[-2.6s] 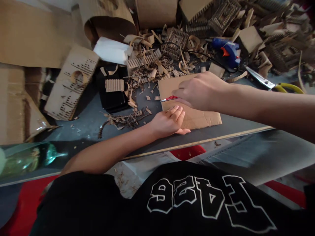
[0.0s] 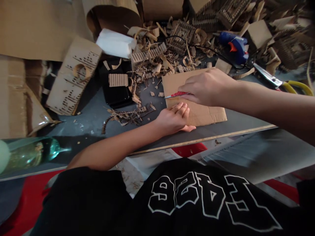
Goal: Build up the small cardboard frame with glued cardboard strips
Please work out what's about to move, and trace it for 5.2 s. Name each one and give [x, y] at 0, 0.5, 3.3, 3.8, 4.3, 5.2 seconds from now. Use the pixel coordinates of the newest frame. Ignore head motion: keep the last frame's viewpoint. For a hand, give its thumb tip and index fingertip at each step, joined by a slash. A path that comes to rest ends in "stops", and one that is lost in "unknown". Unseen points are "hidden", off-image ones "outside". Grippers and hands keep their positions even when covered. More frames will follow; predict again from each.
red utility knife: [180, 94] [183, 93] [207, 89] [229, 84] [253, 78] hidden
right hand: [180, 96]/[181, 92] [184, 95]/[182, 91] [211, 90]/[202, 90] unknown

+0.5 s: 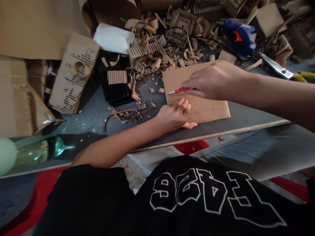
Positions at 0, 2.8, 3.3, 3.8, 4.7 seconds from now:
red utility knife: [184, 89] [210, 84] [234, 78] [261, 70] hidden
right hand: [186, 91]/[184, 86] [214, 85]/[204, 85] unknown

